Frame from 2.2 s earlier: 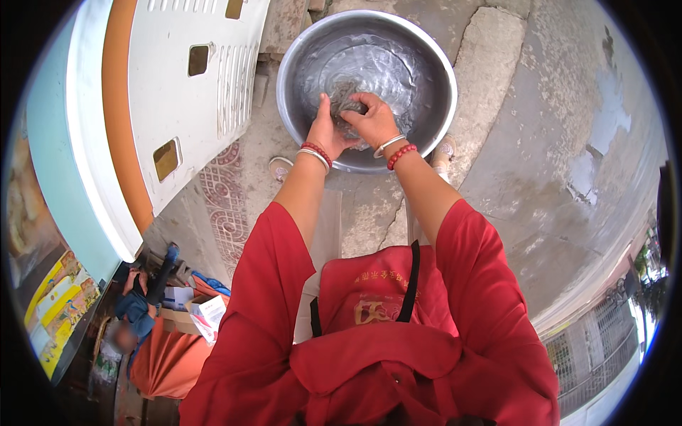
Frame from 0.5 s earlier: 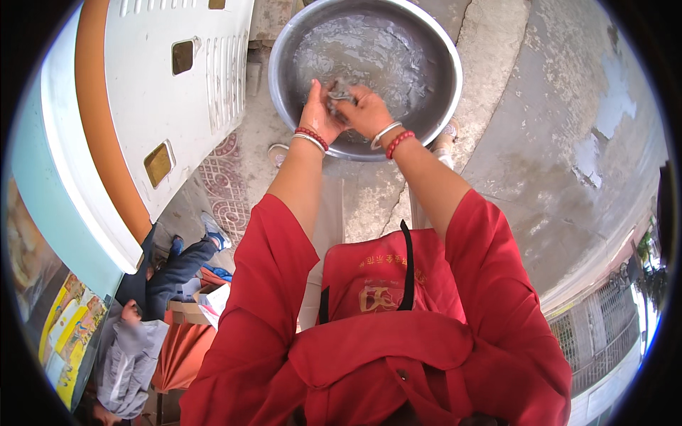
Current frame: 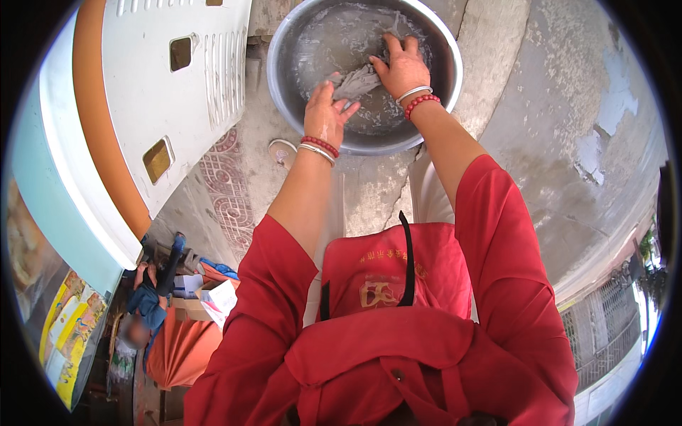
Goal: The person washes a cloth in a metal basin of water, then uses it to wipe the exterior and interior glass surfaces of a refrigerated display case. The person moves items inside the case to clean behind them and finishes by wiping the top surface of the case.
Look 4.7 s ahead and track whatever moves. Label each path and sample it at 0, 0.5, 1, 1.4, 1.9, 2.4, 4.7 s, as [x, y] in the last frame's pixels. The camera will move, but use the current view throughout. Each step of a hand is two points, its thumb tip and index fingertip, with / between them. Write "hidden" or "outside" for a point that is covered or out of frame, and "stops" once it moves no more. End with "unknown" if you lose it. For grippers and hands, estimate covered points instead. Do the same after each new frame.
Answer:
gray cleaning cloth: [357, 82] [339, 101] [343, 78] [340, 108] [354, 77] [348, 108] [367, 107]
left hand: [332, 82]/[334, 73] [327, 77]/[347, 84] [316, 72]/[298, 65] [337, 79]/[353, 74] [333, 82]/[321, 77] [347, 84]/[366, 83] [374, 116]/[366, 88]
right hand: [374, 58]/[384, 46] [323, 131]/[329, 122] [373, 81]/[374, 58] [309, 134]/[326, 133] [374, 75]/[382, 62] [348, 83]/[358, 87] [393, 81]/[358, 84]

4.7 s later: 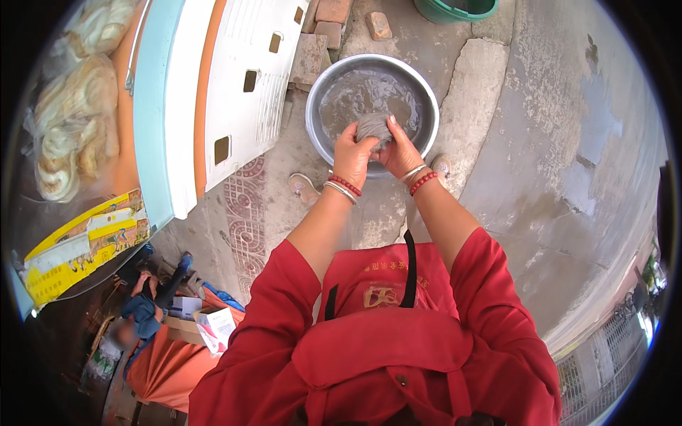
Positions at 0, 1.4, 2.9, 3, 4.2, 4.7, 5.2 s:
gray cleaning cloth: [373, 130] hidden hidden hidden [372, 102] [377, 80] [427, 216]
left hand: [377, 135]/[373, 118] [394, 150]/[392, 132] [369, 180]/[367, 168] [373, 170]/[370, 154] [395, 151]/[375, 156] [354, 101]/[321, 69] [382, 177]/[386, 158]
right hand: [389, 113]/[368, 116] [376, 173]/[385, 151] [354, 232]/[382, 231] [356, 219]/[383, 218] [397, 96]/[389, 64] [396, 94]/[428, 94] [451, 243]/[459, 221]

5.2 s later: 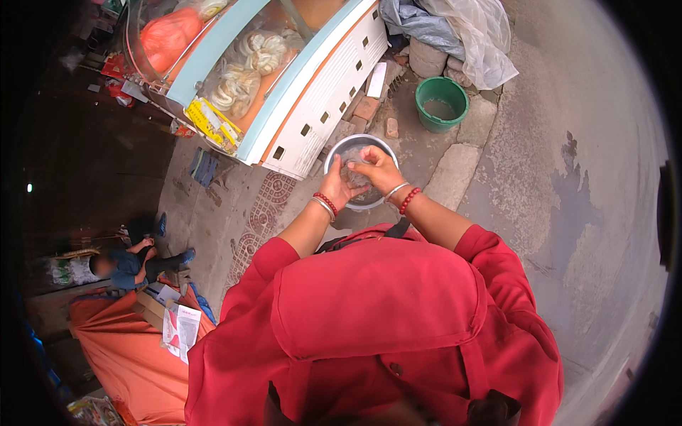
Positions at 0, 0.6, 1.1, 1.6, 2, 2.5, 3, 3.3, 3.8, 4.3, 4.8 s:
gray cleaning cloth: [354, 174] [338, 172] [296, 95] [324, 47] outside outside outside outside hidden outside outside
left hand: [341, 157]/[348, 160] [314, 146]/[327, 138] [271, 96]/[276, 80] [335, 62]/[326, 52] [333, 97]/[324, 90] outside outside outside [251, 34]/[241, 18] [280, 57]/[265, 45] [275, 84]/[258, 76]
right hand: [353, 164]/[359, 161] [329, 153]/[329, 154] [294, 111]/[284, 110] [323, 43]/[316, 49] outside outside outside outside unknown

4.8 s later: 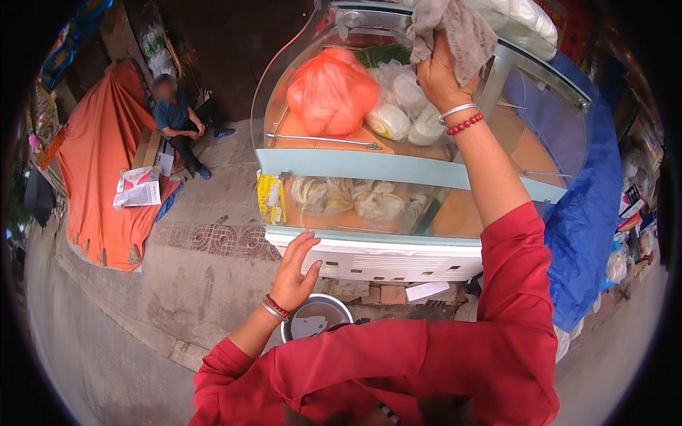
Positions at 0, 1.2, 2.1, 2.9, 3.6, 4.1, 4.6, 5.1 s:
gray cleaning cloth: [453, 32] [451, 151] [515, 187] [335, 185] [529, 171] [544, 208] [392, 208] [393, 264]
left hand: [317, 264]/[317, 242] [304, 225]/[308, 203] [399, 252]/[410, 237] [313, 263]/[317, 248] [339, 261]/[343, 248] [335, 270]/[338, 258] [371, 249]/[372, 227] [382, 251]/[389, 253]
right hand: [423, 43]/[432, 23] [447, 168]/[450, 151] [493, 175]/[506, 173] [354, 191]/[348, 189] [516, 164]/[530, 159] [538, 199]/[531, 198] [400, 204]/[391, 209] [389, 272]/[398, 270]

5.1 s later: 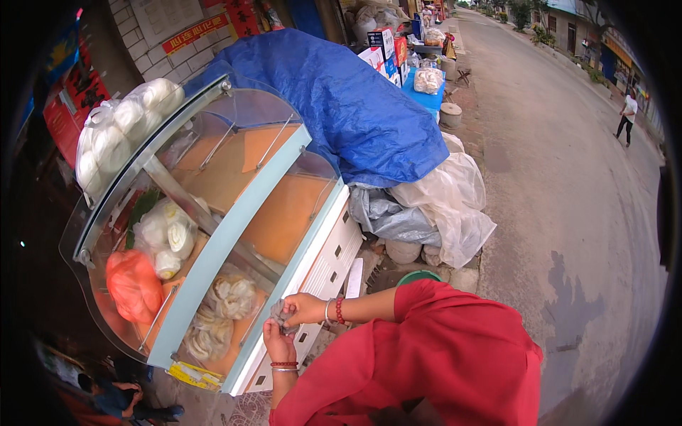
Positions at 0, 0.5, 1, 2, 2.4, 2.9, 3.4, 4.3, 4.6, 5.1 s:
gray cleaning cloth: [282, 316] [313, 308] [309, 298] [312, 307] [297, 311] [297, 317] [297, 323] [320, 153] [336, 147] [342, 166]
left hand: [268, 320]/[273, 315] [297, 300]/[295, 295] [307, 301]/[299, 282] [284, 315]/[285, 313] [290, 318]/[296, 317] [309, 314]/[315, 314] [311, 316]/[313, 311] [287, 360]/[289, 358] [294, 367]/[297, 365] [313, 375]/[313, 372]
right hand: [285, 324]/[289, 315] [297, 286]/[291, 295] [297, 294]/[293, 294] [302, 295]/[298, 304] [298, 308]/[299, 320] [297, 316]/[303, 316] [307, 320]/[301, 315] [305, 164]/[309, 164] [311, 135]/[312, 145] [326, 170]/[333, 170]

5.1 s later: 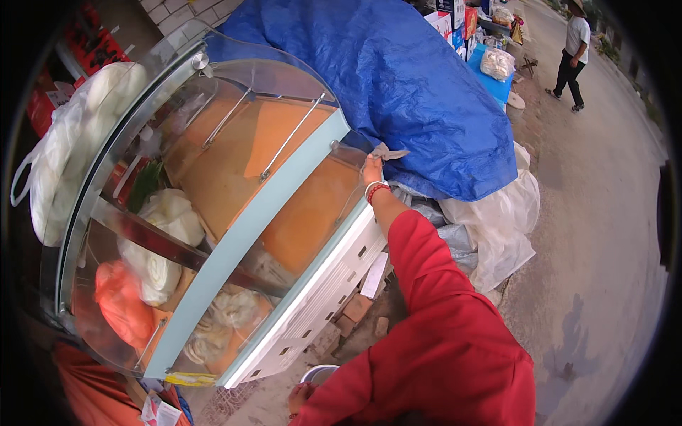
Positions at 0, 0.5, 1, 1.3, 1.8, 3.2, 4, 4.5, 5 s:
gray cleaning cloth: [386, 153] [328, 188] [276, 220] [375, 160] [341, 245] [373, 213] [269, 338] [269, 342] [359, 229]
left hand: [307, 385]/[308, 381] [283, 386]/[287, 383] [284, 383]/[287, 381] [290, 391]/[294, 389] [299, 375]/[302, 373] [323, 412]/[327, 411] outside [292, 416]/[296, 413] [315, 391]/[320, 389]
right hand: [366, 156]/[374, 155] [304, 192]/[323, 186] [289, 230]/[282, 220] [360, 174]/[367, 162] [332, 254]/[332, 252] [367, 207]/[379, 198] [258, 348]/[272, 332] [266, 338]/[272, 328] [354, 230]/[352, 228]

